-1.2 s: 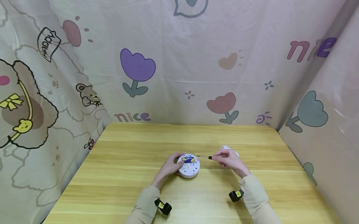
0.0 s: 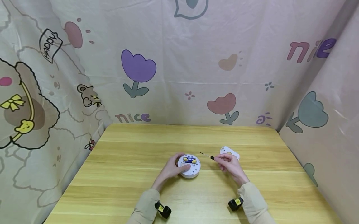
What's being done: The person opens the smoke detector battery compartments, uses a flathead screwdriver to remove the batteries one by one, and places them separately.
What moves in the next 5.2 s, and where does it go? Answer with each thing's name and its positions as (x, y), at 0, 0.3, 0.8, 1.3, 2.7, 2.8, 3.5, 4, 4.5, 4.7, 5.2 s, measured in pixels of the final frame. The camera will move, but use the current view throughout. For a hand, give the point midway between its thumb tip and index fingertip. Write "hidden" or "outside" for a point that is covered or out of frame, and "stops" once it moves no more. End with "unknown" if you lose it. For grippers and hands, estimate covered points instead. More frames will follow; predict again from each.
blue and yellow battery: (190, 159) (190, 159) (192, 160) (193, 162) (193, 166) stops

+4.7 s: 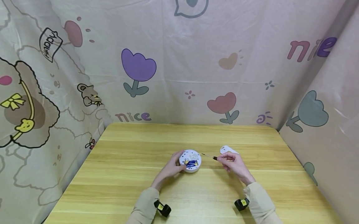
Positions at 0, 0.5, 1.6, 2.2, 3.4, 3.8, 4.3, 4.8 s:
black and orange screwdriver: (216, 158) (215, 160) (212, 160) (208, 160) (205, 161) (204, 160) (206, 160) (209, 160)
right hand: (216, 161) (215, 162) (210, 162) (207, 161) (203, 162) (203, 162) (205, 161) (209, 162)

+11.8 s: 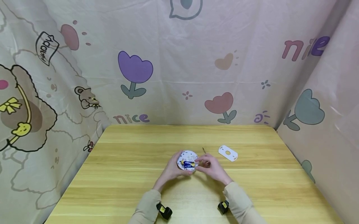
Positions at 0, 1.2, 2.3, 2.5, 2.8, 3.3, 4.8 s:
blue and yellow battery: (190, 165) (191, 165) (197, 162) (202, 161) (206, 159) (213, 157) (214, 159)
right hand: (193, 166) (192, 168) (200, 165) (203, 163) (208, 161) (214, 161) (215, 164)

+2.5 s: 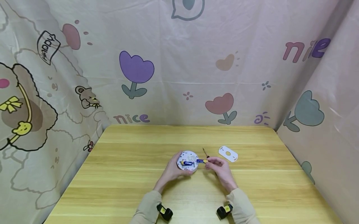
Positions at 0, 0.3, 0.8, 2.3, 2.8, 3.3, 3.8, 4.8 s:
blue and yellow battery: (203, 161) (207, 159) (214, 158) (215, 160) (215, 160) (214, 160) (214, 160) hidden
right hand: (204, 164) (208, 162) (215, 162) (215, 164) (215, 165) (215, 166) (215, 166) (206, 163)

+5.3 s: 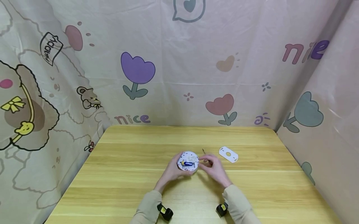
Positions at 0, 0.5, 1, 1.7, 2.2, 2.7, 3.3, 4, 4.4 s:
blue and yellow battery: (187, 164) (187, 164) (187, 164) (187, 164) (188, 163) (189, 160) (196, 152) (204, 149) (214, 149)
right hand: (195, 164) (188, 165) (186, 165) (184, 167) (184, 167) (186, 163) (191, 154) (202, 151) (212, 152)

